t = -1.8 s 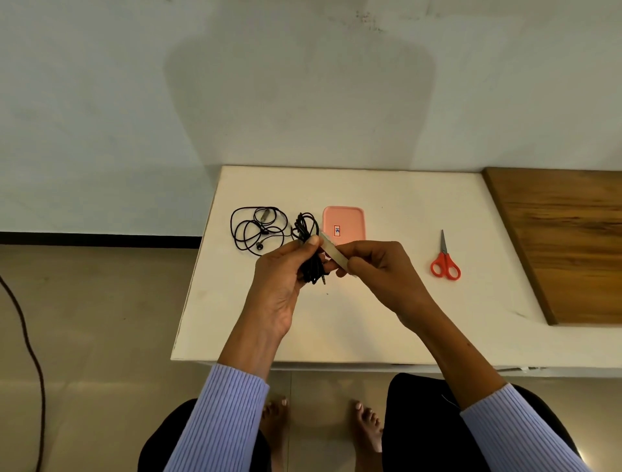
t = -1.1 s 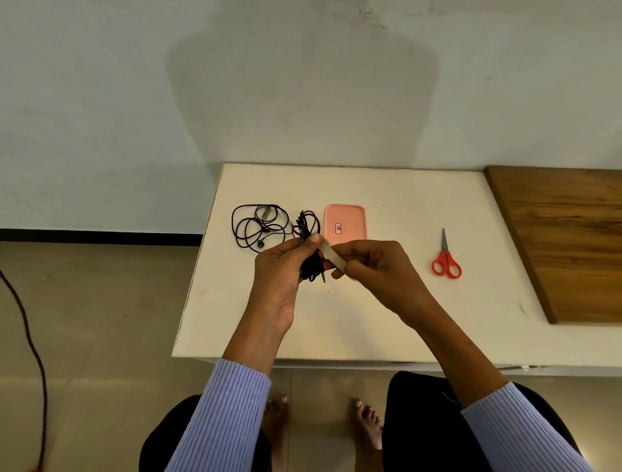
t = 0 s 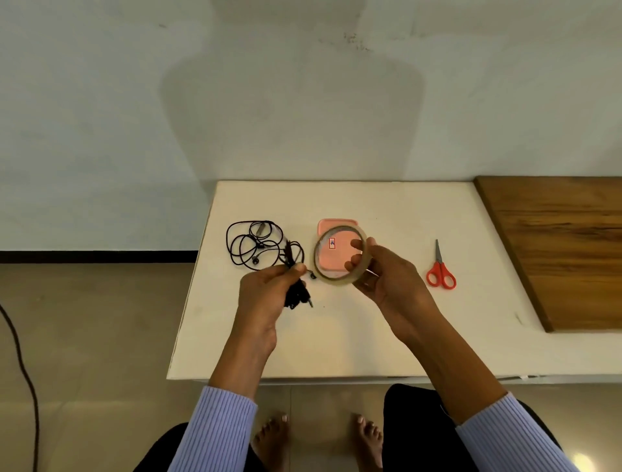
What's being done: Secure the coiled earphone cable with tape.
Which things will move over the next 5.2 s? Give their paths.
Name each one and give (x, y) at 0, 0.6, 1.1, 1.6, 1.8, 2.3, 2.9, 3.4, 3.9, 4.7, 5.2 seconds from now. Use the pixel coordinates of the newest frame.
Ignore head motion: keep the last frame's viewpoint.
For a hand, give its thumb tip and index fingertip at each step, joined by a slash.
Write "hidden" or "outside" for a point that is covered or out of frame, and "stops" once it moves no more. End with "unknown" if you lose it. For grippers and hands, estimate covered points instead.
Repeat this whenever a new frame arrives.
black wired earphones: (294, 276) (291, 269) (279, 273) (277, 274) (279, 275) (276, 272) (277, 273) (295, 268) (303, 270) (295, 279) (298, 269)
roll of clear tape: (342, 255) (321, 276) (318, 271) (314, 276) (313, 274) (309, 273) (313, 274) (322, 280) (333, 283) (351, 250) (324, 283)
left hand: (303, 265)/(307, 267) (301, 257)/(307, 258) (287, 256)/(294, 258) (285, 253)/(292, 256) (289, 256)/(293, 258) (284, 254)/(290, 254) (284, 253)/(292, 255) (305, 257)/(312, 260) (313, 262)/(320, 264) (308, 270)/(317, 271) (310, 259)/(318, 261)
right hand: (368, 244)/(349, 249) (338, 278)/(315, 282) (334, 287)/(322, 282) (336, 292)/(314, 281) (333, 282)/(315, 283) (327, 287)/(303, 281) (323, 274)/(307, 261) (318, 283)/(320, 270) (336, 269)/(326, 281) (360, 249)/(344, 249) (332, 274)/(313, 283)

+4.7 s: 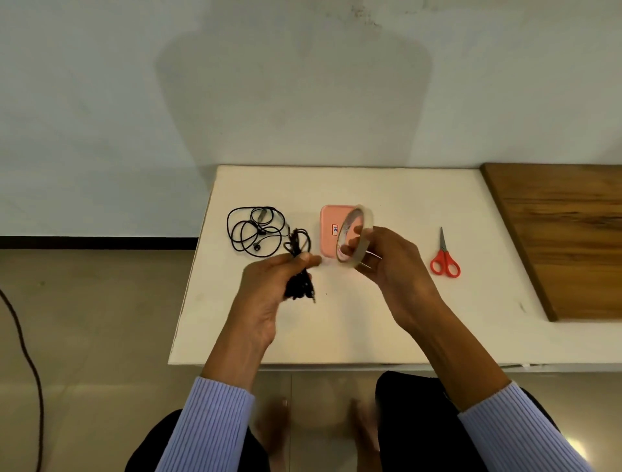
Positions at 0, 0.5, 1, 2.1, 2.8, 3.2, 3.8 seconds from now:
black wired earphones: (297, 266) (301, 255) (298, 254) (289, 249) (285, 257) (289, 258) (307, 268)
roll of clear tape: (355, 236) (328, 270) (325, 274) (318, 271) (311, 278) (332, 297) (330, 302)
left hand: (311, 257)/(320, 257) (314, 245)/(322, 247) (310, 245)/(316, 247) (301, 239)/(306, 241) (296, 246)/(301, 248) (299, 251)/(305, 249) (316, 262)/(325, 260)
right hand: (365, 235)/(348, 236) (335, 261)/(316, 269) (334, 268)/(312, 265) (332, 278)/(307, 259) (324, 279)/(320, 279) (324, 280)/(324, 277) (324, 267)/(324, 264)

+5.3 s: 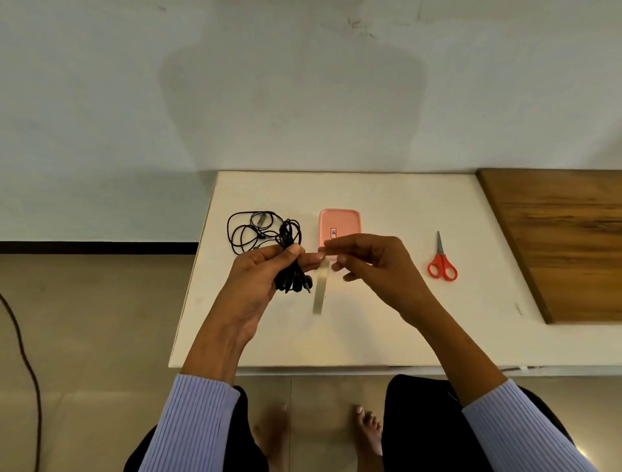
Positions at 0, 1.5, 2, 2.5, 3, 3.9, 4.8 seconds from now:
black wired earphones: (290, 256) (365, 234) (356, 245) (334, 258) (326, 252) (333, 247) (298, 247)
roll of clear tape: (321, 287) (427, 320) (427, 343) (378, 334) (357, 331) (357, 327) (383, 286)
red-handled scissors: (441, 258) (479, 270) (431, 288) (418, 304) (417, 339) (382, 318) (395, 301)
left hand: (298, 248)/(310, 253) (380, 221)/(396, 231) (370, 231)/(385, 239) (345, 248)/(359, 253) (335, 243)/(353, 249) (340, 239)/(353, 242) (306, 235)/(315, 235)
right hand: (342, 258)/(326, 243) (418, 281)/(416, 270) (422, 295)/(420, 288) (411, 301)/(420, 293) (413, 302)/(360, 321) (385, 289)/(341, 304) (361, 284)/(379, 292)

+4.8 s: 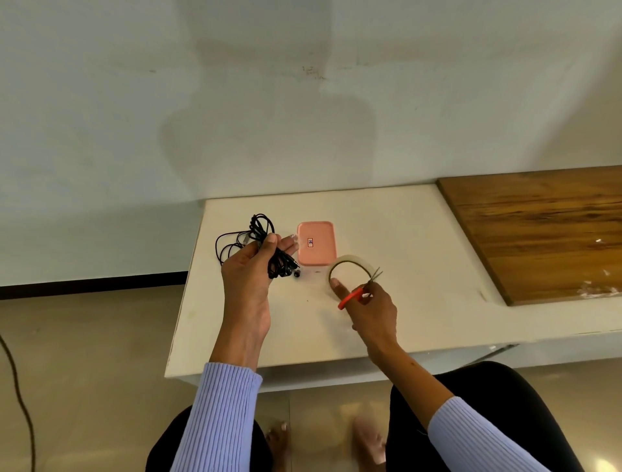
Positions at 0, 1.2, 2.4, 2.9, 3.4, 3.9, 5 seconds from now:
black wired earphones: (271, 247) (297, 262) (278, 264) (273, 267) (273, 265) (283, 263) (321, 259)
roll of clear tape: (351, 278) (376, 279) stops
red-handled scissors: (361, 289) (377, 247) (364, 252) stops
left hand: (277, 236)/(284, 236) (304, 253)/(311, 254) (285, 253)/(296, 256) (276, 254)/(282, 255) (274, 253)/(280, 254) (288, 253)/(301, 257) (316, 269)/(330, 273)
right hand: (332, 279)/(353, 288) (368, 259)/(386, 247) (310, 257)/(312, 265) (312, 278)/(314, 267) (315, 275)/(313, 265) (311, 262)/(306, 270) (317, 266)/(319, 273)

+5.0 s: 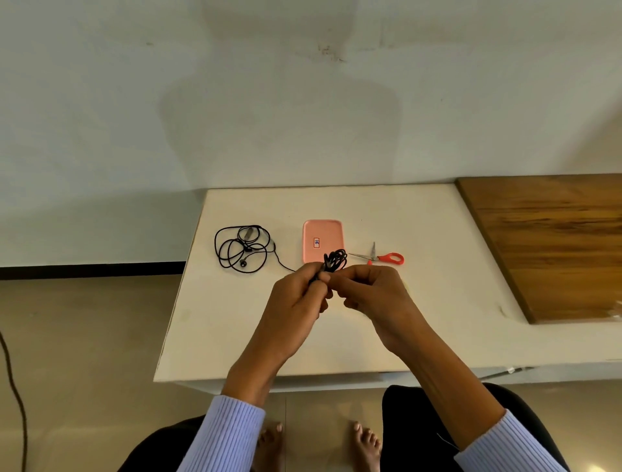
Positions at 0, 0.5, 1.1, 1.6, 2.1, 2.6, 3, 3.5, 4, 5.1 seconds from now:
black wired earphones: (328, 267) (325, 277) (319, 272) (313, 272) (307, 278) (305, 278) (305, 269) (311, 263) (318, 253) (316, 252)
left hand: (323, 278)/(338, 284) (321, 260)/(336, 281) (313, 257)/(329, 241) (312, 254)/(314, 237) (311, 258)/(313, 263) (312, 273)/(316, 286) (308, 259)/(322, 281) (313, 260)/(317, 278) (318, 248)/(335, 273) (313, 253)/(329, 273)
right hand: (324, 275)/(325, 283) (327, 273)/(330, 276) (329, 280)/(315, 272) (318, 274)/(309, 276) (319, 280)/(311, 282) (317, 277)/(315, 277) (321, 277)/(309, 272) (320, 274)/(315, 271) (321, 259)/(313, 263) (329, 255)/(319, 254)

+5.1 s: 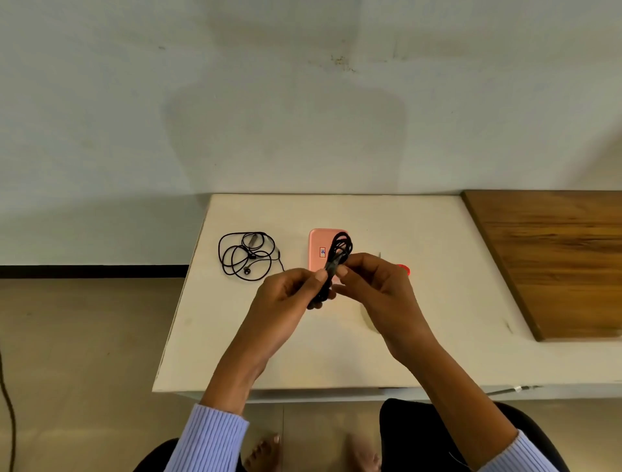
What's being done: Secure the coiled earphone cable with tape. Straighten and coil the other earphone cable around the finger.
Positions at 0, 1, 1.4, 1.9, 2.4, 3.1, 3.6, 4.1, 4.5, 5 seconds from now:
black wired earphones: (331, 268) (329, 269) (330, 273) (319, 270) (310, 276) (200, 342) stops
black wired earphones: (248, 255) (248, 255) (248, 255) (248, 255) (248, 255) (248, 255) (248, 255) (271, 254) (324, 284) (321, 271)
left hand: (324, 265)/(340, 287) (322, 270)/(340, 288) (324, 263)/(337, 300) (316, 256)/(330, 292) (257, 257)/(272, 262) (181, 275)/(196, 275) (199, 265)/(212, 265) (220, 261)/(232, 262) (303, 313)/(300, 287) (292, 282)/(293, 282)
right hand: (340, 267)/(329, 266) (339, 277)/(325, 273) (336, 275)/(332, 283) (327, 270)/(313, 279) (314, 279)/(318, 281) (213, 310)/(233, 301) (228, 261)/(247, 226) (270, 252)/(267, 246) (321, 286)/(319, 274) (320, 276)/(322, 258)

